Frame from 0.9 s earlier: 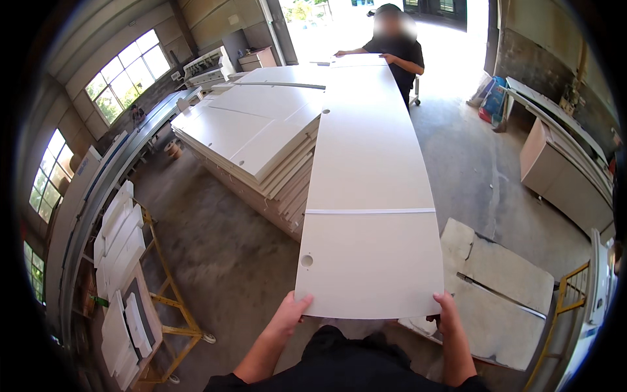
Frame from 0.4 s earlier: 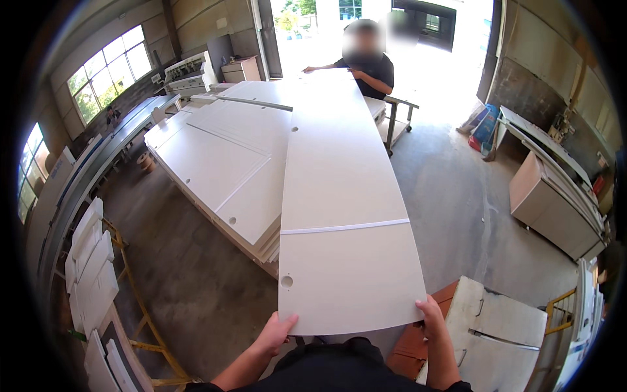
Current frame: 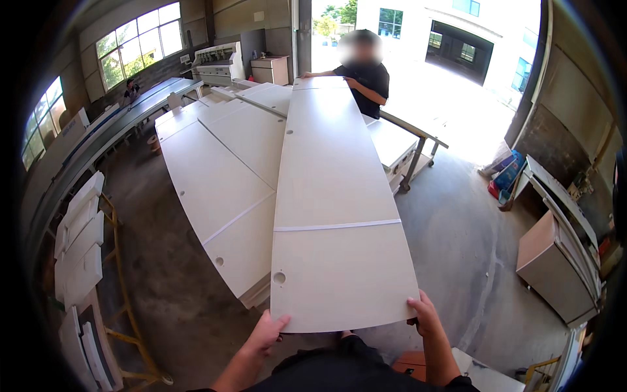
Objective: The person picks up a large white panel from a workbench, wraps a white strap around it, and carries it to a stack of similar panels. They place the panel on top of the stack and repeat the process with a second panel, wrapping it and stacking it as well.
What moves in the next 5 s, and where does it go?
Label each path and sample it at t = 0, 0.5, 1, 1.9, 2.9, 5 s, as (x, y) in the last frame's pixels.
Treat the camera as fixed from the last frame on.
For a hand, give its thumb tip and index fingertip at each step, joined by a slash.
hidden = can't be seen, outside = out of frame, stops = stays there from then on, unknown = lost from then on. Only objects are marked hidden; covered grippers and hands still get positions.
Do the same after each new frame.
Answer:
large white strapped panel: (331, 181) (341, 128) (337, 109) (345, 96) (346, 99) (350, 123)
left hand: (289, 316)/(285, 313) (328, 232)/(322, 237) (344, 188)/(340, 193) (370, 161)/(368, 168) (378, 163)/(372, 174) (375, 165)/(366, 168)
right hand: (411, 300)/(407, 294) (414, 204)/(411, 206) (403, 156)/(401, 161) (403, 132)/(402, 137) (403, 133)/(407, 138) (398, 132)/(395, 136)

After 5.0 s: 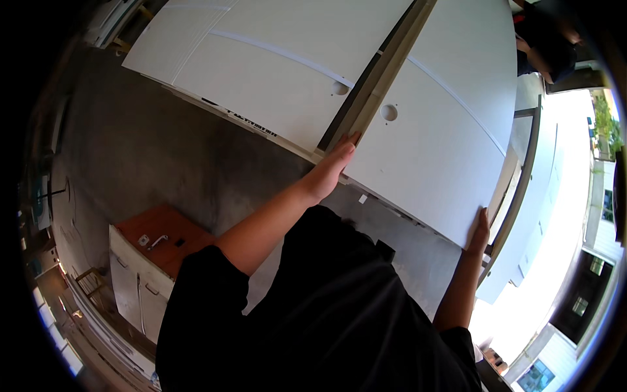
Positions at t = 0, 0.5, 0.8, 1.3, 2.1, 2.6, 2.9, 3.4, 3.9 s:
large white strapped panel: (458, 83) (450, 117) stops
left hand: (350, 145)/(361, 134) (324, 193)/(326, 177) (306, 153)/(300, 122) (316, 142)/(325, 110) (321, 148)/(320, 124) (321, 144)/(320, 120) (319, 142)/(318, 114) (299, 160)/(288, 135) (346, 247)/(339, 241)
right hand: (485, 209)/(479, 203) (483, 203)/(476, 192) (446, 255)/(440, 245) (348, 300)/(351, 295) (412, 195)/(431, 155) (403, 193)/(429, 154) (389, 197)/(420, 180) (361, 303)/(365, 302) (369, 310)/(368, 309)

